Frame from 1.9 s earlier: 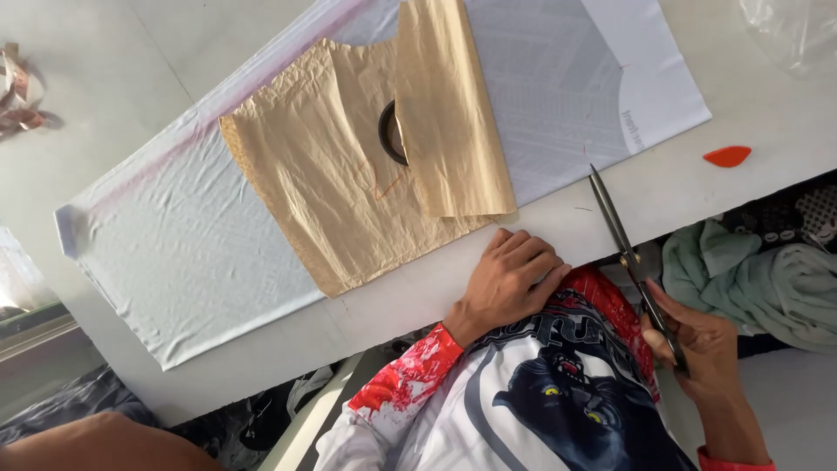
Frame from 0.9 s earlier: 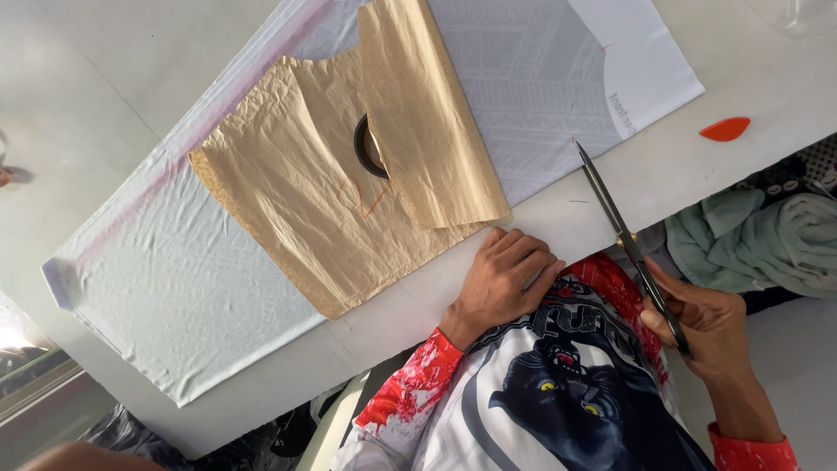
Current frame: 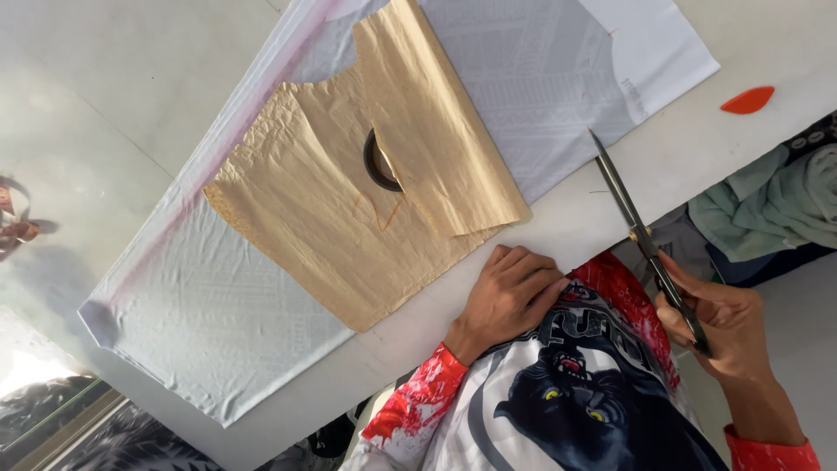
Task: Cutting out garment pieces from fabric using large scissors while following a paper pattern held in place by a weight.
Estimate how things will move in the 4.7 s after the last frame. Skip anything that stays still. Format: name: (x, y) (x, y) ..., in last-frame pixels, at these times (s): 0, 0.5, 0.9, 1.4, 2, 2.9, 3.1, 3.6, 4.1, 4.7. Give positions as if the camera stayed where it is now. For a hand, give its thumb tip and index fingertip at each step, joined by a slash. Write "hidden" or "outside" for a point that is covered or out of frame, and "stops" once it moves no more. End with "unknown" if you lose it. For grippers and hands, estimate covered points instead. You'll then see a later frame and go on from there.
large black scissors: (640, 233) (639, 225) (631, 224) (617, 215) (603, 210) (585, 203) (585, 197) (570, 196) (560, 187) (551, 183)
left hand: (568, 280)/(560, 281) (570, 276)/(559, 280) (569, 276)/(560, 279) (572, 275)/(562, 279) (576, 283)/(565, 283) (539, 312)/(533, 312) (533, 312)/(525, 316) (528, 321)/(520, 325) (512, 333)/(510, 328) (502, 338)/(502, 333)
right hand: (659, 314)/(663, 259) (668, 294)/(660, 246) (648, 311)/(654, 248) (621, 298)/(636, 241) (595, 288)/(613, 237) (566, 279)/(590, 232) (566, 271)/(592, 225) (547, 267)/(574, 222) (532, 254)/(559, 214) (521, 243)/(549, 205)

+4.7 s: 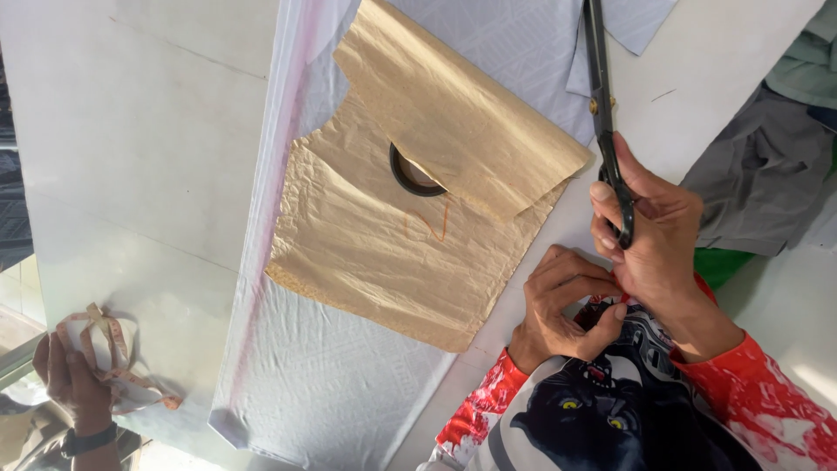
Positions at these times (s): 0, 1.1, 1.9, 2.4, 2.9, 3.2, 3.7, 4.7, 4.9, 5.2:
large black scissors: (603, 107) (600, 115) outside outside outside outside outside outside outside outside
left hand: (623, 302)/(620, 297) (608, 324)/(599, 303) (639, 245)/(624, 265) outside outside outside outside outside stops
right hand: (597, 188)/(610, 133) (575, 191)/(590, 143) outside outside outside outside outside outside outside outside

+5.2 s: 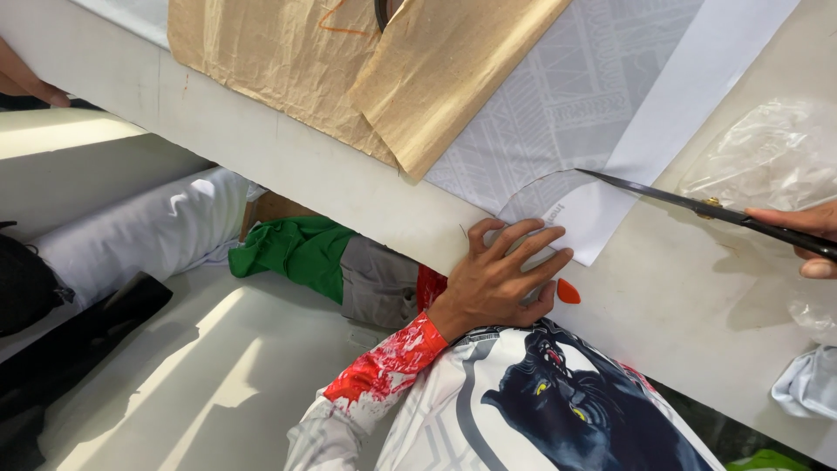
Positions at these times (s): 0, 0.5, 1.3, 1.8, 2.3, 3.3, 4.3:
large black scissors: (709, 209) (706, 201) (765, 269) (752, 291) (754, 298) (760, 317) (760, 317)
brown paper pattern: (353, 63) (353, 63) (353, 63) (328, 13) (416, 40) (424, 10) (431, 16)
small white fabric scrap: (569, 213) (569, 212) (432, 298) hidden hidden hidden hidden
left hand: (550, 275)/(565, 256) (550, 275)/(565, 256) (431, 317)/(420, 302) (411, 126)/(378, 88) (537, 205)/(559, 193) (579, 126)/(593, 97) (602, 146)/(614, 89)
right hand: (798, 274)/(746, 210) (796, 264)/(744, 201) (723, 343)/(769, 292) (742, 275)/(735, 288) unknown

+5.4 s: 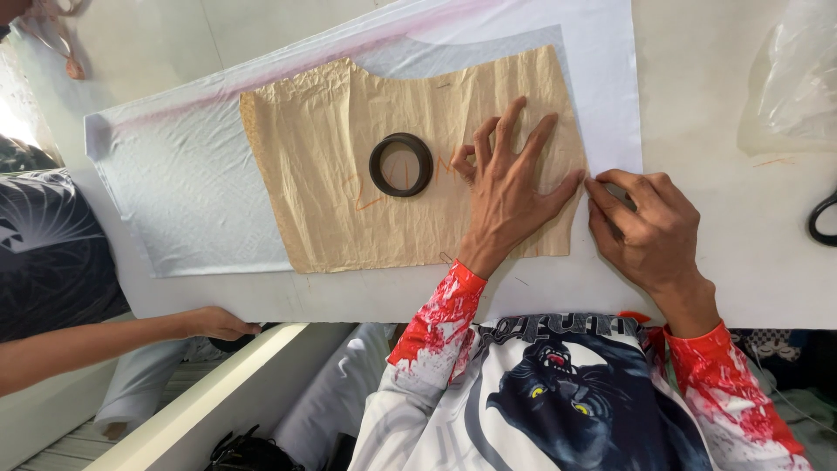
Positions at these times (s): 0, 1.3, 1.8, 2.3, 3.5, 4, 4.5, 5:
large black scissors: (825, 218) outside (774, 259) (724, 324) (614, 270) (614, 272) (609, 257) (607, 253)
clear plastic bag: (794, 85) (794, 85) (766, 125) (743, 159) stops
left hand: (579, 172)/(556, 119) (577, 177)/(553, 126) (579, 181)/(556, 124) (576, 182)/(553, 130) (565, 170)/(552, 121) (566, 170)/(550, 120) (561, 167)/(549, 122) (557, 165)/(549, 122)
right hand: (594, 187)/(586, 181) (784, 260)/outside unknown

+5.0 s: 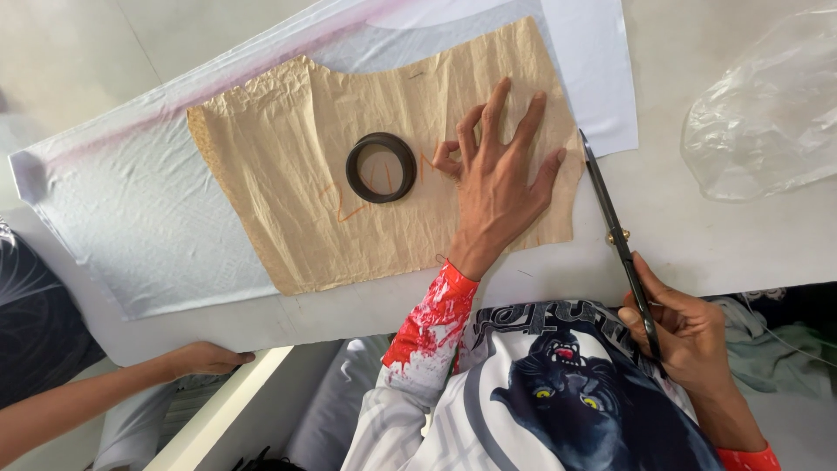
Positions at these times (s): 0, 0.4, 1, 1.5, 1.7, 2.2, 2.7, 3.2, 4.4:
large black scissors: (619, 237) (614, 219) (609, 203) (608, 196) (599, 179) (595, 165) (593, 154) (590, 136) (709, 227)
left hand: (557, 151)/(544, 105) (530, 148)/(544, 102) (516, 147)/(543, 101) (506, 150)/(542, 100) (502, 157)/(542, 100) (499, 154)/(540, 98) (507, 148)/(532, 83) (511, 148)/(528, 66) (527, 126)/(543, 59)
right hand: (623, 317)/(638, 258) (617, 297)/(630, 238) (617, 282)/(627, 225) (615, 273)/(625, 215) (606, 259)/(618, 201) (599, 245)/(612, 187) (602, 235)/(612, 177) (596, 221)/(608, 160) (718, 312)/(718, 230)

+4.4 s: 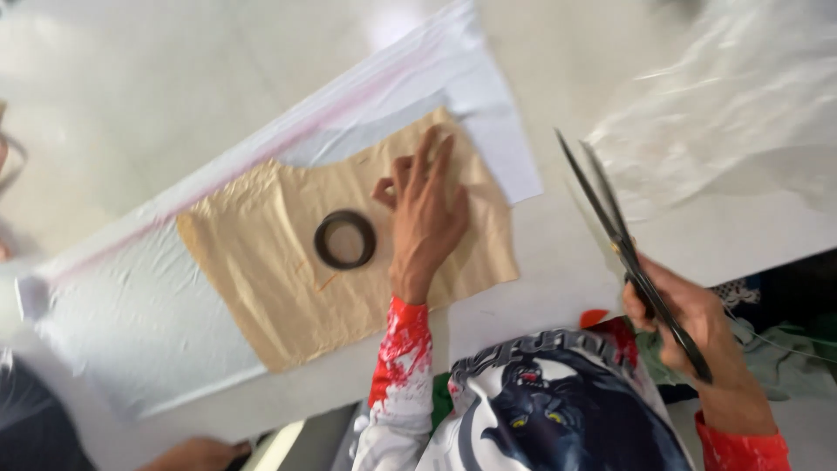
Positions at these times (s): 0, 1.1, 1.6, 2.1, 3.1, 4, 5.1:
large black scissors: (625, 249) outside (632, 183) (676, 133) (579, 50) (586, 42) (548, 59)
white and grey printed fabric: (163, 314) (163, 314) (163, 314) (181, 342) stops
right hand: (650, 321)/(635, 250) (825, 267)/outside (709, 236)/(669, 181) (749, 209)/(709, 142) (677, 23)/(602, 27) (696, 17)/(607, 23) (650, 39)/(564, 42)

